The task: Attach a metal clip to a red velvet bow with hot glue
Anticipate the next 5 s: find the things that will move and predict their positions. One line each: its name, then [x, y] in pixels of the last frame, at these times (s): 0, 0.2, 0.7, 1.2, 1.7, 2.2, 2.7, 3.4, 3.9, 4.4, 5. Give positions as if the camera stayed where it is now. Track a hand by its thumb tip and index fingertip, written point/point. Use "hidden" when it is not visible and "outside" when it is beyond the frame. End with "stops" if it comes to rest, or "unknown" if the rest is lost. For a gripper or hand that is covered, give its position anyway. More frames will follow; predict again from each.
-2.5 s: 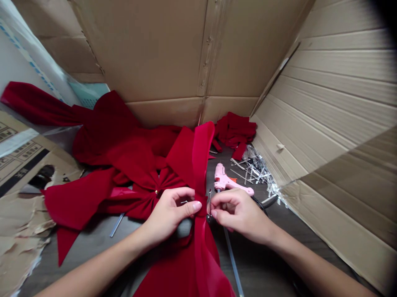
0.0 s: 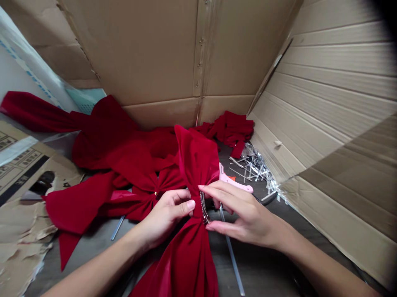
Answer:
red velvet bow: [197, 208] [197, 208] [198, 208] [198, 208] [197, 210] [196, 209] [195, 211] [196, 210] [195, 203] stops
metal hair clip: [203, 207] [203, 207] [203, 206] [203, 207] [202, 210] [201, 210] [200, 213] [200, 210] [197, 200] [195, 198] [194, 202]
left hand: [199, 204]/[201, 204] [200, 204]/[205, 201] [202, 204]/[207, 202] [202, 204]/[207, 202] [202, 214]/[199, 205] [201, 211]/[198, 208] [201, 212]/[197, 211] [201, 212]/[195, 208] [198, 202]/[200, 206] [189, 189]/[194, 197] [185, 192]/[190, 201]
right hand: [209, 223]/[198, 188] [208, 224]/[198, 187] [208, 224]/[197, 188] [207, 226]/[196, 189] [204, 233]/[195, 192] [203, 229]/[193, 193] [203, 231]/[192, 194] [203, 229]/[192, 193] [204, 214]/[208, 211] [202, 209]/[206, 207] [199, 213]/[200, 208]

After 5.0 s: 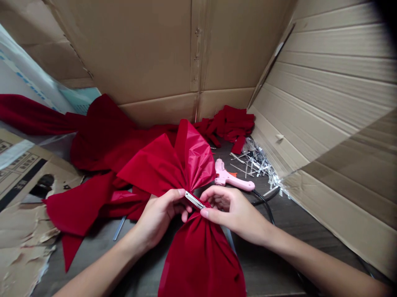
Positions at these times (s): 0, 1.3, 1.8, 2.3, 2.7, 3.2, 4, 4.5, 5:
left hand: [185, 192]/[190, 200] [188, 191]/[194, 200] [188, 191]/[194, 197] [191, 192]/[195, 195] [189, 192]/[194, 195] [194, 194]/[197, 195] [190, 189]/[193, 193] [189, 190]/[194, 194] [187, 190]/[192, 198]
right hand: [199, 212]/[201, 206] [202, 206]/[204, 205] [202, 204]/[206, 205] [204, 200]/[208, 204] [204, 199]/[209, 204] [204, 200]/[207, 203] [203, 201]/[207, 205] [201, 201]/[206, 206] [203, 200]/[200, 198]

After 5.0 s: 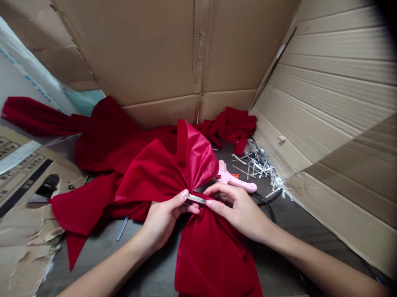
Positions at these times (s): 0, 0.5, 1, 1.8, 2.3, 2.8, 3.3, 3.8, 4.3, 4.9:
left hand: [190, 190]/[195, 198] [189, 192]/[193, 198] [190, 193]/[194, 199] [190, 192]/[197, 204] [194, 197]/[199, 206] [192, 197]/[198, 205] [191, 195]/[198, 204] [192, 196]/[198, 209] [202, 202]/[201, 200] [203, 203]/[197, 204]
right hand: [206, 201]/[202, 199] [205, 203]/[201, 198] [204, 199]/[207, 198] [206, 197]/[212, 198] [208, 196]/[213, 197] [208, 196]/[214, 200] [207, 197]/[212, 200] [203, 203]/[207, 201] [204, 200]/[202, 201] [202, 205]/[207, 204]

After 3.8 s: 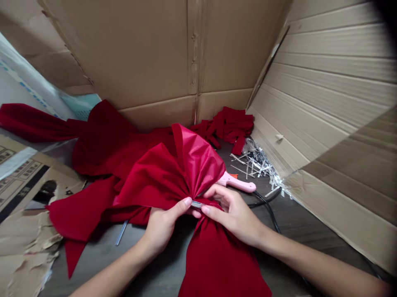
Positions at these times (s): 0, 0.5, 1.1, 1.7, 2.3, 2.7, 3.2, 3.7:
metal hair clip: [197, 205] [199, 196] [202, 203] [202, 206] [198, 203] [194, 203] [192, 201] [195, 205]
left hand: [190, 198]/[197, 212] [200, 204]/[200, 202] [202, 205]/[196, 206] [201, 206]/[195, 214] [203, 204]/[196, 204] [200, 205]/[195, 204] [201, 204]/[192, 215] [200, 199]/[186, 216]
right hand: [202, 206]/[206, 203] [202, 202]/[201, 203] [200, 207]/[206, 206] [197, 210]/[210, 208] [196, 209]/[208, 206] [195, 215]/[199, 208] [195, 213]/[197, 212] [198, 216]/[194, 225]

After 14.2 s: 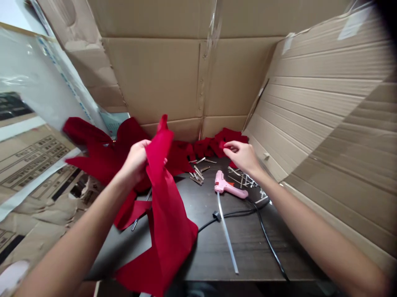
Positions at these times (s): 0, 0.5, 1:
red velvet bow: [154, 157] [173, 178] [181, 184]
red velvet strip: [223, 146] [201, 180] [200, 187]
left hand: [157, 146]/[158, 146] [181, 184]/[180, 171] [188, 197]/[189, 180]
right hand: [226, 150]/[222, 148] [209, 182]/[207, 173] [208, 184]/[211, 185]

